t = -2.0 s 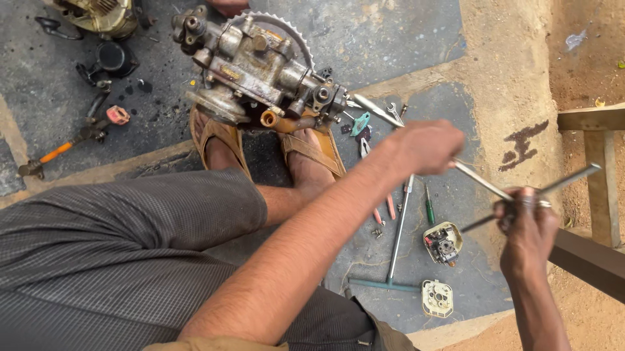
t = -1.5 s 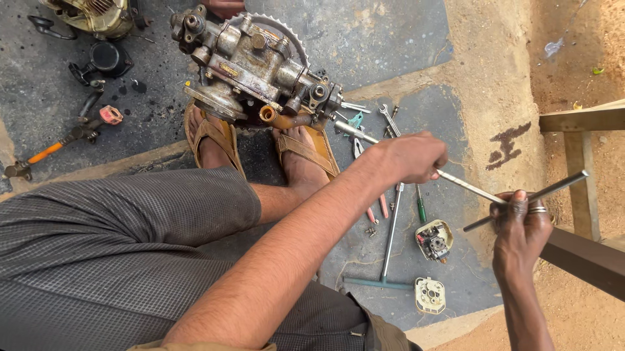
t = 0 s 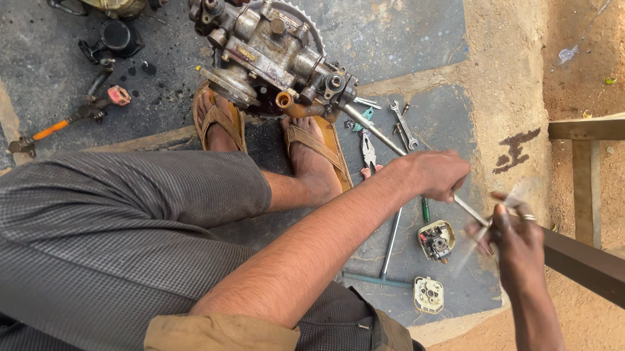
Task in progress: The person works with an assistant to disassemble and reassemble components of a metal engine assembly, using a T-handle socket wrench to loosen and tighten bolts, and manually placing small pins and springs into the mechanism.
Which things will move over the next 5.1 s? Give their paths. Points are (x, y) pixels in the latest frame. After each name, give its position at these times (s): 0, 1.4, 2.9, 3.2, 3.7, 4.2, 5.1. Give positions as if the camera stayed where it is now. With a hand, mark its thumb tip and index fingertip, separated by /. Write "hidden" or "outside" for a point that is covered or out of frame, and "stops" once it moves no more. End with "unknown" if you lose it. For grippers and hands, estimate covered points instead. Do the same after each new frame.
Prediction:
steel T-handle socket wrench: (432, 177) (434, 177) (428, 176) (431, 175) (435, 168) (435, 183) (414, 170)
left hand: (450, 200)/(450, 191) (440, 187)/(439, 179) (420, 176)/(413, 174) (421, 178)/(416, 176) (429, 170)/(418, 171) (436, 187)/(419, 189) (306, 22)/outside
right hand: (490, 209)/(486, 199) (487, 235)/(507, 217) (482, 237)/(513, 221) (479, 223)/(480, 216) (473, 226)/(519, 211) (504, 222)/(495, 239) (441, 211)/(435, 214)

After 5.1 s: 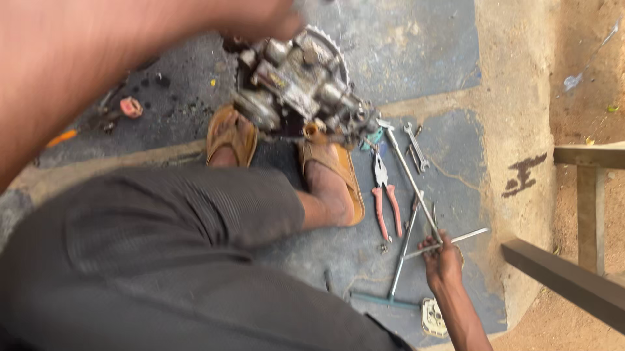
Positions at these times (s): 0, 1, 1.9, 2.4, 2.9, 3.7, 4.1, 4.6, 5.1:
steel T-handle socket wrench: (417, 191) (380, 124) stops
metal engine pump assembly: (298, 86) (281, 85) (278, 84) (283, 84) (285, 84) (287, 88) (287, 85) (281, 79) (278, 75)
small metal bolt: hidden (377, 165) (368, 156) (372, 155) (376, 162) (370, 160) (366, 153) (362, 145) (358, 141)
left hand: (338, 60)/(367, 20) (314, 99)/(328, 94) (310, 89)/(319, 92) (309, 94)/(325, 91) (315, 89)/(331, 90) (323, 102)/(336, 95) (308, 116)/(327, 92) (308, 98)/(333, 77) (304, 94)/(333, 74)
right hand: (443, 235)/(437, 237) (379, 170)/(378, 166) (373, 162)/(373, 155) (374, 163)/(377, 153) (376, 166)/(378, 160) (369, 161)/(372, 162) (378, 147)/(362, 176) (362, 149)/(362, 152) (354, 144)/(358, 139)

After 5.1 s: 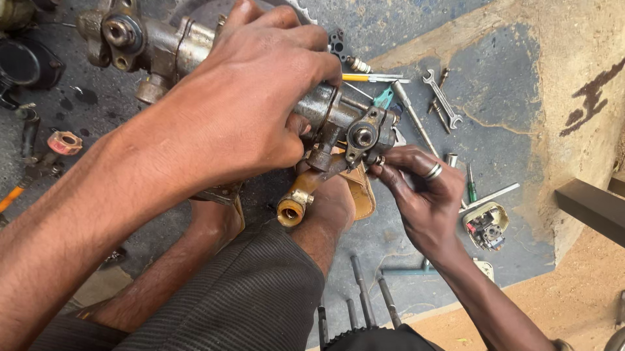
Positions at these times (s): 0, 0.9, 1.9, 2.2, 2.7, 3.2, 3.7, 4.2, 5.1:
metal engine pump assembly: (239, 80) (235, 80) (233, 84) (234, 78) (238, 83) (247, 82) (244, 84) (243, 85) (252, 86)
small metal bolt: (379, 161) (380, 162) (381, 159) (381, 154) (381, 154) (390, 155) (383, 157) (383, 157) (396, 154)
left hand: (286, 125)/(327, 80) (289, 128)/(326, 78) (289, 134)/(316, 88) (294, 132)/(323, 77) (295, 134)/(310, 92) (303, 133)/(317, 88) (302, 137)/(320, 85) (301, 132)/(321, 76) (313, 129)/(330, 76)
right hand: (374, 166)/(378, 157) (381, 168)/(380, 168) (380, 160)/(380, 170) (384, 166)/(389, 152) (400, 157)/(389, 166) (393, 163)/(385, 178) (380, 166)/(392, 157) (381, 175)/(391, 159) (393, 156)/(389, 169)

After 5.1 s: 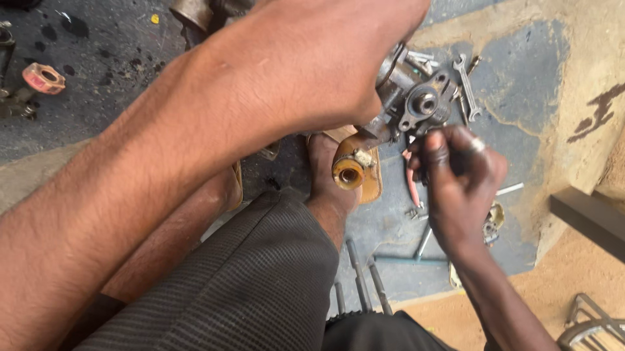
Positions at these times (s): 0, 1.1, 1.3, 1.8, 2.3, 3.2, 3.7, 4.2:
metal engine pump assembly: (298, 34) (295, 36) (299, 37) (296, 38) (299, 34) (299, 33) (296, 27) (285, 32)
small metal bolt: (430, 133) (426, 134) (432, 130) (430, 129) (427, 130) (419, 128) (415, 129) (410, 132)
left hand: (357, 93)/(388, 33) (362, 86)/(391, 31) (360, 82)/(392, 26) (364, 83)/(395, 25) (357, 74)/(387, 27) (354, 67)/(390, 25) (355, 66)/(391, 20) (391, 57)/(431, 16)
right hand: (427, 135)/(420, 148) (422, 140)/(423, 137) (438, 135)/(429, 154) (428, 133)/(421, 144) (425, 135)/(435, 134) (414, 138)/(418, 137) (410, 140)/(416, 136) (408, 141)/(412, 136)

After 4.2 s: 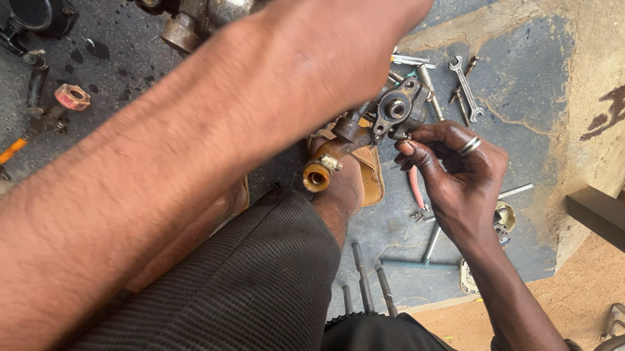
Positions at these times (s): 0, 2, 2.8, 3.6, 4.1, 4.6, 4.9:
steel T-handle socket wrench: (439, 116) (439, 116) (439, 116) (487, 173) (585, 232) outside outside
metal engine pump assembly: (275, 47) (281, 35) (344, 60) (300, 74) stops
left hand: (377, 65)/(414, 25) (369, 51)/(405, 30) (402, 63)/(416, 43) (425, 253)/(511, 202) (547, 205)/(552, 198) (622, 222)/(540, 200) outside/(560, 208)
right hand: (404, 145)/(409, 141) (405, 133)/(406, 132) (379, 72)/(382, 64) (476, 186)/(477, 175) outside/(568, 195) outside outside

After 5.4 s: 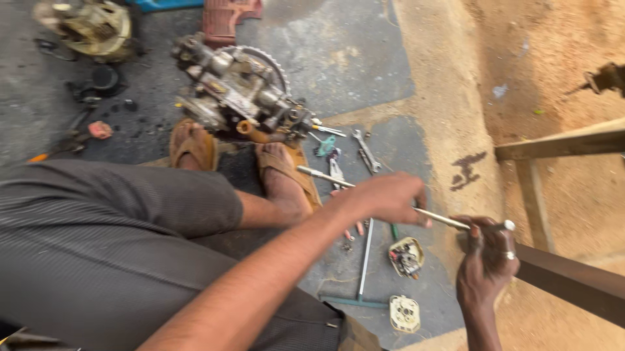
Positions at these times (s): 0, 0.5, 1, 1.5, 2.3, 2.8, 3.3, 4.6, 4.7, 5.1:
steel T-handle socket wrench: (402, 205) (402, 195) (396, 197) (387, 193) (385, 195) (380, 197) (386, 196) (380, 200) stops
left hand: (429, 221)/(421, 209) (424, 216)/(422, 206) (410, 205)/(418, 202) (392, 208)/(405, 201) (408, 218)/(407, 214) (406, 217)/(402, 209) (392, 225)/(399, 199) (381, 226)/(392, 197) (381, 225)/(393, 196) (375, 223)/(389, 196)
right hand: (475, 226)/(476, 217) (476, 229)/(480, 224) (464, 232)/(468, 227) (440, 231)/(440, 225) (454, 235)/(445, 243) (435, 249)/(458, 229) (447, 247)/(456, 236) (446, 246)/(446, 242) (442, 242)/(435, 240) (444, 246)/(444, 236)

